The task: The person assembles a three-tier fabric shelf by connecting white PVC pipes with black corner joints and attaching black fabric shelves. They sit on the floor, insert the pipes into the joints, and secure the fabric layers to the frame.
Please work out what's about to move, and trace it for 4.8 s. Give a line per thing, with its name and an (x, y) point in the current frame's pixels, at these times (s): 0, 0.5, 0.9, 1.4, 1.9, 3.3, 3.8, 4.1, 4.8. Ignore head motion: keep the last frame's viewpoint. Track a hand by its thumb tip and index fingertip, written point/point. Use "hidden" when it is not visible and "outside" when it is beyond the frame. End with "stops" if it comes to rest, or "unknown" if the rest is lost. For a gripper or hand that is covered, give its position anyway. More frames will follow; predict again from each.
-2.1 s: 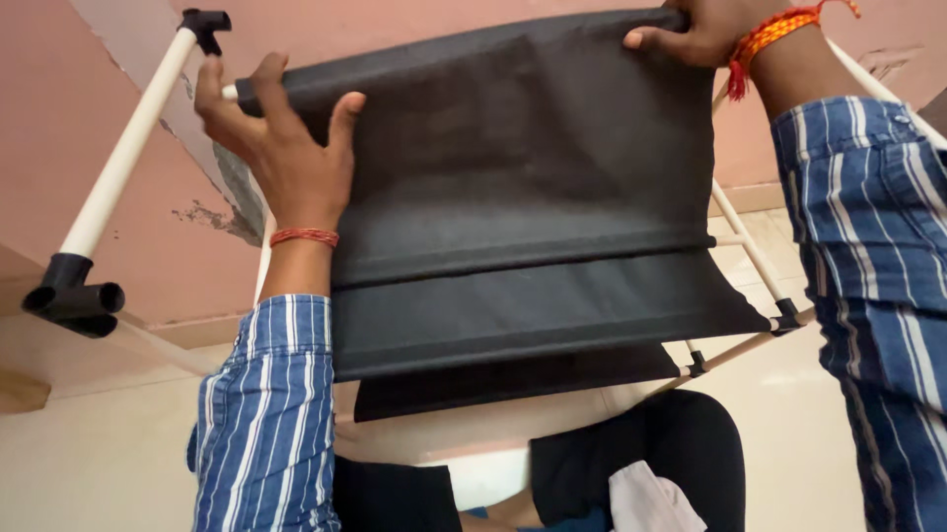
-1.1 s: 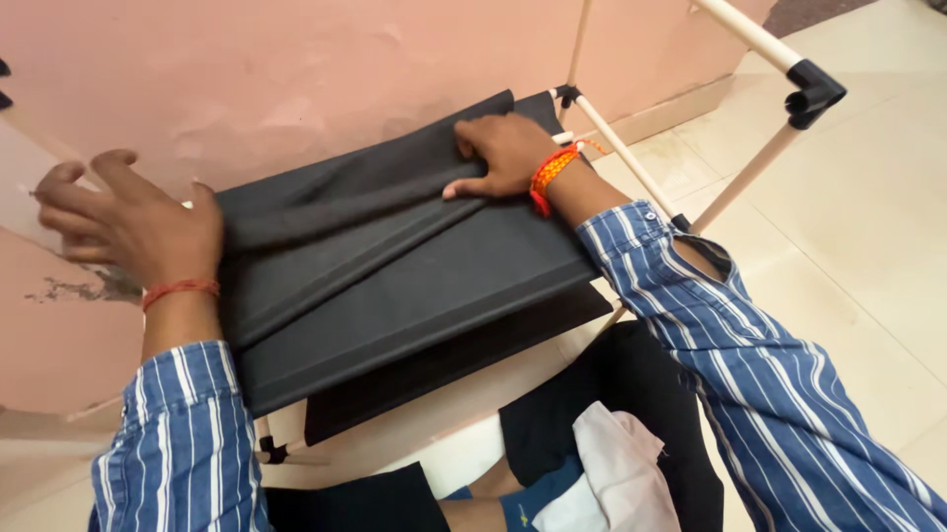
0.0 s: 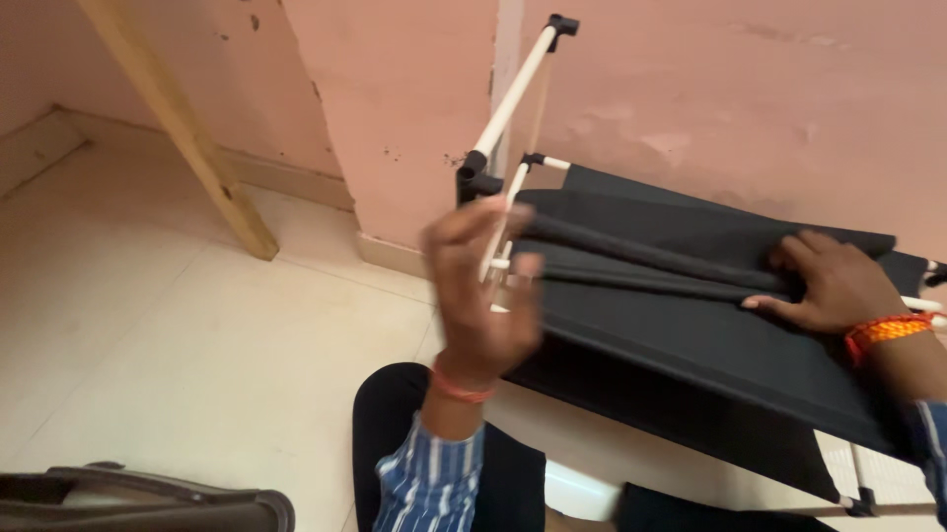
short white pipe: (492, 255) (479, 261) (472, 262) (467, 254) (471, 250) (821, 163) (817, 147) (807, 158) (806, 168)
black corner joint: (475, 177) (475, 177) (475, 177) (475, 177) (478, 181) (883, 86) hidden hidden hidden
long white pipe: (513, 92) (513, 92) (513, 92) (513, 92) (506, 116) hidden hidden hidden hidden
short white pipe: (542, 103) (542, 103) (542, 103) (542, 103) (542, 103) (558, 64) (554, 88) (554, 94) (546, 112)
left hand: (539, 258)/(523, 218) (482, 286)/(490, 262) (496, 280)/(483, 273) (511, 252)/(473, 285) (516, 242)/(483, 259) (557, 115)/(558, 91) (552, 118)/(551, 111) stops
right hand: (739, 302)/(777, 260) (494, 330)/(503, 283) (489, 322)/(495, 299) (483, 319)/(498, 313) (506, 314)/(506, 294) (766, 218)/(766, 212) (775, 184)/(778, 174) stops

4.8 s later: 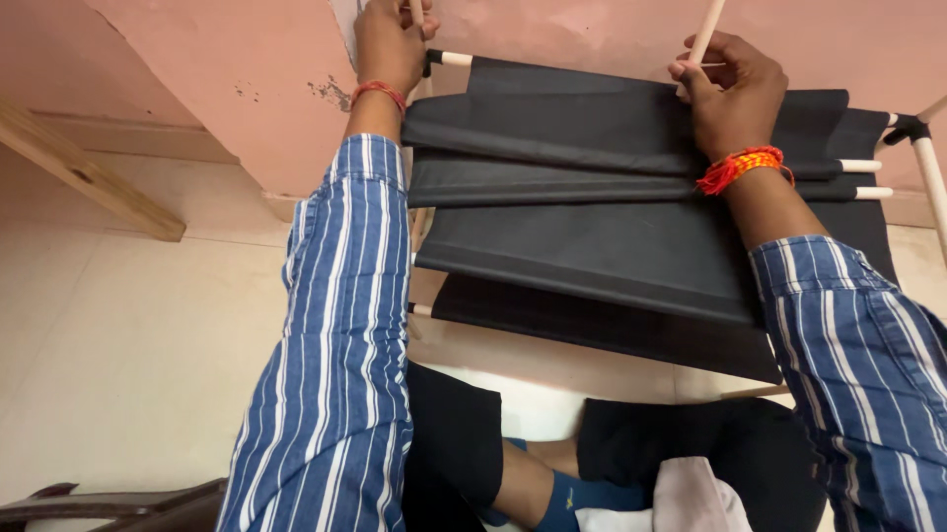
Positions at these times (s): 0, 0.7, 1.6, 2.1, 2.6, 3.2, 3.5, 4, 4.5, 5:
short white pipe: (704, 35) (685, 50) (701, 38) (690, 64) (762, 80) (873, 105) (831, 202) (894, 168) (795, 107) (777, 98)
black corner joint: hidden hidden hidden (725, 14) (712, 106) (786, 93) (834, 85) outside (771, 52) (685, 94)
long white pipe: hidden hidden hidden hidden (613, 46) (668, 45) (711, 44) (536, 53) (603, 111) (552, 90)
black corner joint: hidden hidden hidden hidden hidden hidden (521, 25) (454, 85) (498, 101) (501, 89)
short white pipe: (417, 15) hidden (418, 9) (419, 7) (453, 20) (506, 41) (490, 116) (448, 186) (481, 189) (489, 136)
left hand: (426, 20)/(421, 8) outside (430, 28)/(423, 21) (423, 6)/(427, 18) outside/(427, 6) (500, 52)/(498, 46) (490, 169)/(486, 141) (456, 171)/(472, 170) (501, 179)/(467, 187) (679, 137)/(695, 65)
right hand: (679, 64)/(685, 44) (660, 84)/(674, 61) (660, 81)/(668, 47) (667, 80)/(674, 70) (673, 80)/(683, 63) (843, 82)/(792, 84) (851, 166)/(806, 161) (857, 161)/(877, 164) (797, 110)/(797, 87) (782, 105)/(753, 85)

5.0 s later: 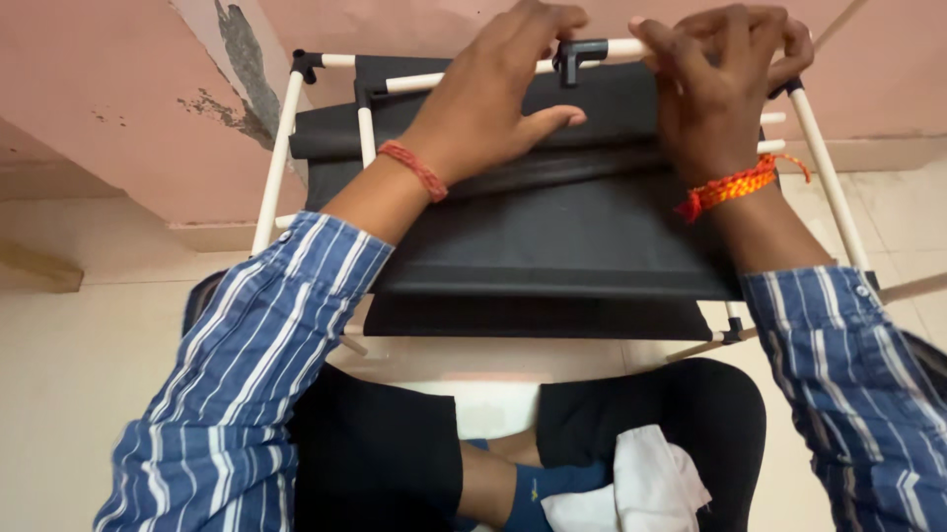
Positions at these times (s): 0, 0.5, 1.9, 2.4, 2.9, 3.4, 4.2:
short white pipe: (673, 49) (656, 69) (700, 62) (713, 71) (646, 163) (660, 164) (653, 102)
black corner joint: (577, 58) (527, 26) (553, 65) (566, 44) (564, 114) (587, 113) hidden
left hand: (574, 107)/(572, 24) (518, 42)/(518, 15) (541, 84)/(547, 55) (558, 72)/(565, 44) (575, 105)/(586, 74) (606, 146)/(578, 94) unknown
right hand: (681, 56)/(645, 38) (647, 71)/(686, 27) (652, 72)/(645, 54) (702, 57)/(630, 50) (617, 135)/(583, 132) (629, 136)/(607, 146) (637, 96)/(619, 85)

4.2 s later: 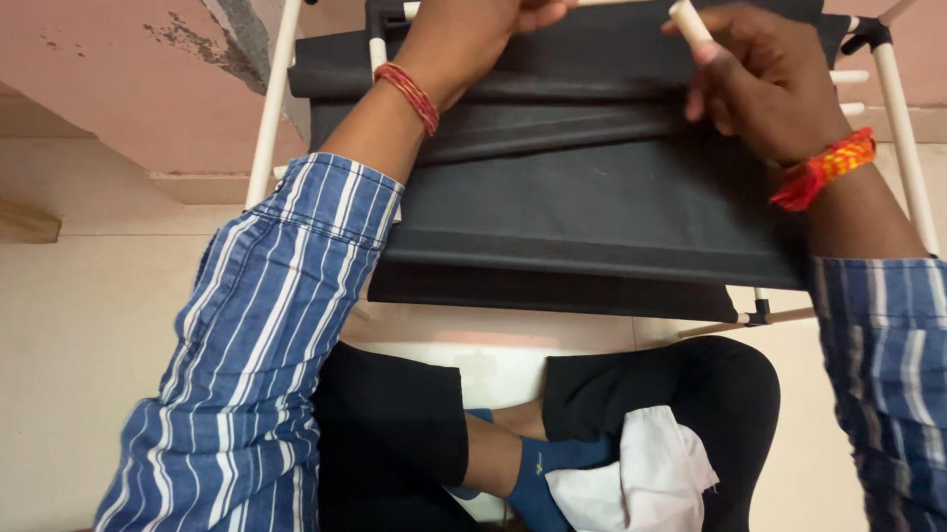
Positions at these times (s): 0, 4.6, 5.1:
short white pipe: (710, 56) (713, 85) (752, 44)
black corner joint: hidden (601, 69) (652, 6)
short white pipe: (379, 62) (389, 143) (353, 94)
right hand: (693, 48)/(671, 35) (645, 79)/(657, 64) (698, 47)/(705, 24)

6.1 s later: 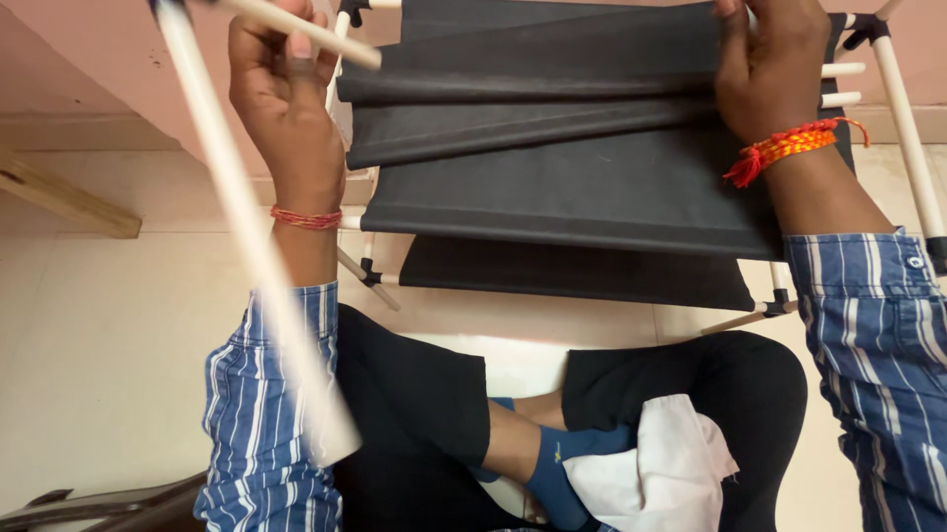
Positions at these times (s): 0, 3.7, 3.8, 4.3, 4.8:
long white pipe: (259, 244) hidden hidden outside outside
black corner joint: (167, 4) hidden hidden hidden outside
short white pipe: (303, 30) (481, 78) (486, 76) outside outside
left hand: (303, 37)/(299, 21) (531, 15)/(511, 30) (540, 13)/(523, 38) outside outside

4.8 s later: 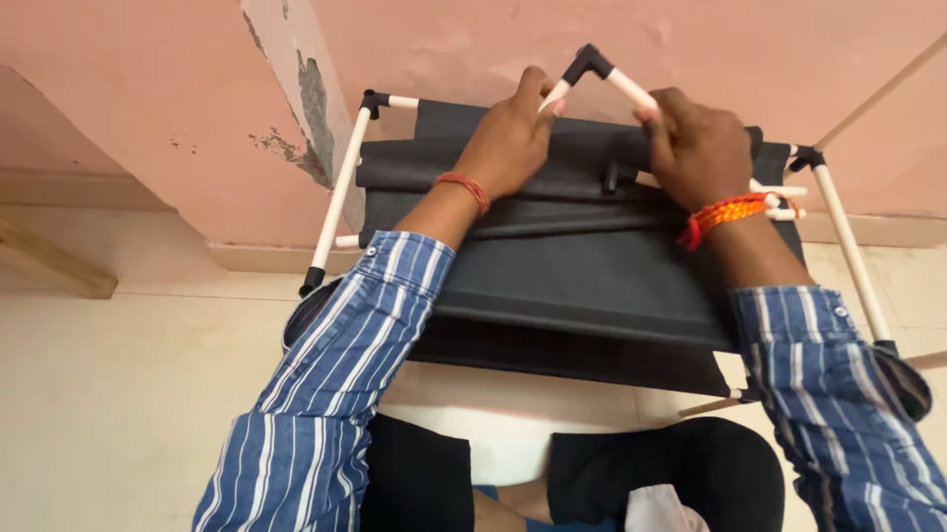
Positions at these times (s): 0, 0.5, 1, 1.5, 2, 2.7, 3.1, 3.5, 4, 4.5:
long white pipe: (688, 136) (687, 171) (683, 167) (686, 170) (690, 171) (702, 167) (717, 180) (722, 164) (724, 175) (706, 173)
black corner joint: (589, 61) (598, 102) (597, 103) (597, 99) (601, 95) (597, 112) (596, 119) (580, 134) (573, 120) (576, 128)
short white pipe: (547, 102) (570, 116) (573, 120) (515, 186) (533, 171) (525, 207) stops
left hand: (567, 91)/(553, 96) (579, 119)/(559, 128) (580, 122)/(563, 118) (578, 110)/(569, 140) (587, 107)/(573, 134) (596, 142)/(572, 73) (597, 126)/(590, 116) (581, 109)/(565, 143) (565, 125)/(588, 104) (578, 141)/(597, 112)
right hand: (644, 109)/(654, 107) (607, 133)/(616, 96) (611, 126)/(618, 99) (615, 125)/(613, 89) (617, 123)/(617, 95) (624, 129)/(633, 111) (613, 138)/(617, 120) (598, 150)/(604, 133) (646, 132)/(654, 112) (614, 147)/(623, 132)

